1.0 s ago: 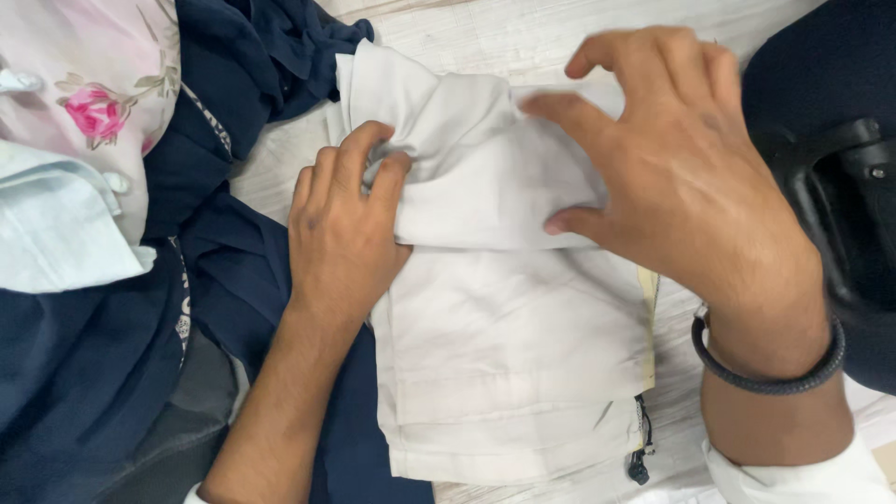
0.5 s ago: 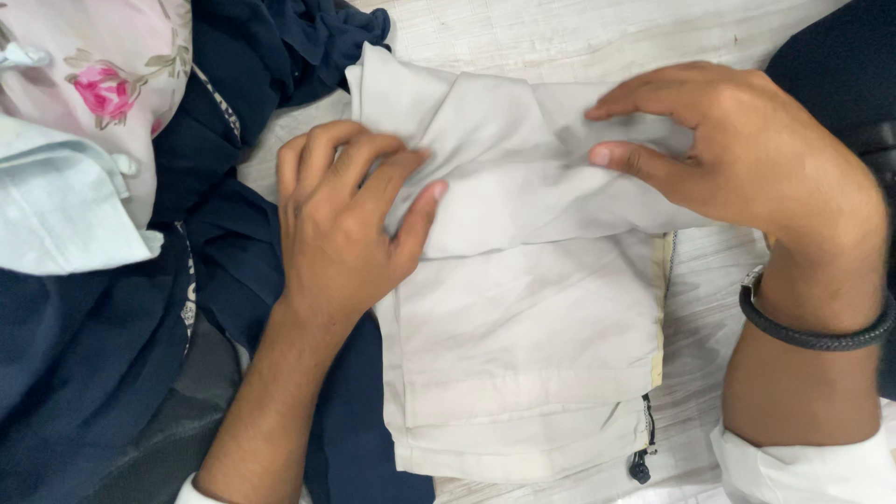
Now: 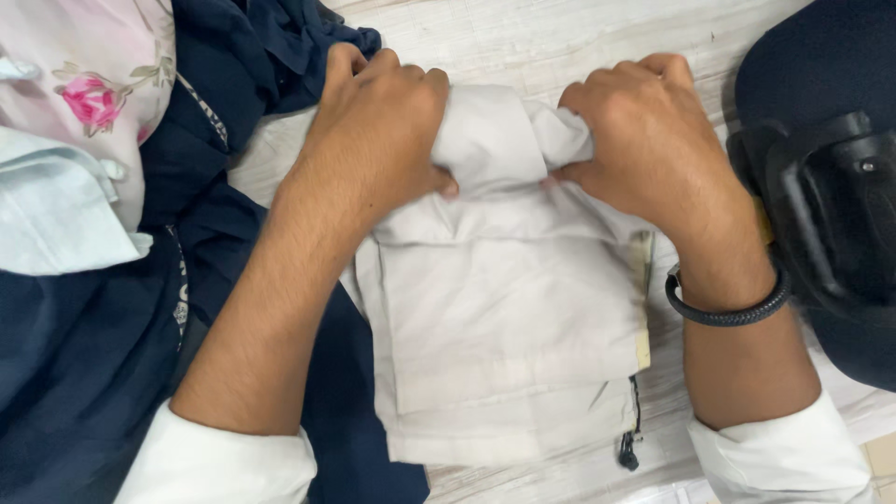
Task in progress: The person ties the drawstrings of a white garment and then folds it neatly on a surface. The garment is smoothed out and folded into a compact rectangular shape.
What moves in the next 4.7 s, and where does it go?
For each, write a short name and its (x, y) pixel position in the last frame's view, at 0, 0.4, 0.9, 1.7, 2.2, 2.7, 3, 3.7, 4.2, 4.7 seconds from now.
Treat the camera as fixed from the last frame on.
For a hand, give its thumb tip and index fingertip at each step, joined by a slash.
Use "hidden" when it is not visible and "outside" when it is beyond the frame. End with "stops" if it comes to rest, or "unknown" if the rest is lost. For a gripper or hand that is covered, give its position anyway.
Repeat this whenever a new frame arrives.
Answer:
white shorts with yellow stripes: (504, 273) (478, 196) (495, 255) (490, 247) (474, 255) (469, 266) (490, 282) (486, 154) (464, 213) (454, 208)
left hand: (438, 187)/(429, 98) (400, 189)/(403, 155) (416, 348)/(382, 299) (335, 346)/(343, 310) (408, 284)/(382, 220) (445, 280)/(404, 177) (446, 304)/(319, 191) (470, 196)/(415, 63) (400, 284)/(416, 216) (394, 306)/(376, 194)
right hand: (558, 175)/(568, 114) (605, 150)/(605, 142) (578, 284)/(589, 212) (574, 350)/(576, 320) (490, 249)/(497, 186) (456, 246)/(471, 144) (487, 258)/(480, 205) (547, 158)/(562, 13) (569, 270)/(496, 234) (531, 260)/(508, 228)

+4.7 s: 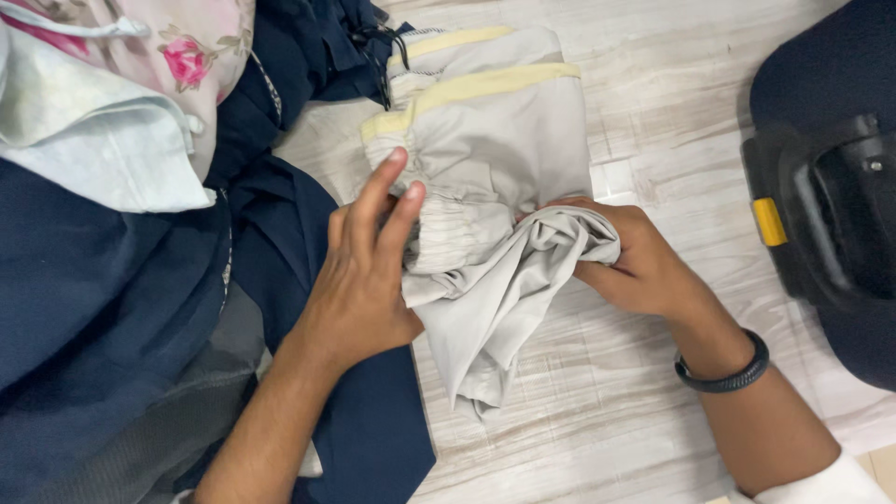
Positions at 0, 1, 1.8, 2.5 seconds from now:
white shorts with yellow stripes: (483, 210) (497, 232) (506, 244) (474, 243)
left hand: (420, 301)/(414, 191) (429, 248)/(416, 228) (502, 262)/(489, 182) (463, 362)/(458, 215)
right hand: (553, 264)/(533, 232) (570, 221)/(558, 208) (556, 190)/(573, 158) (501, 263)/(497, 175)

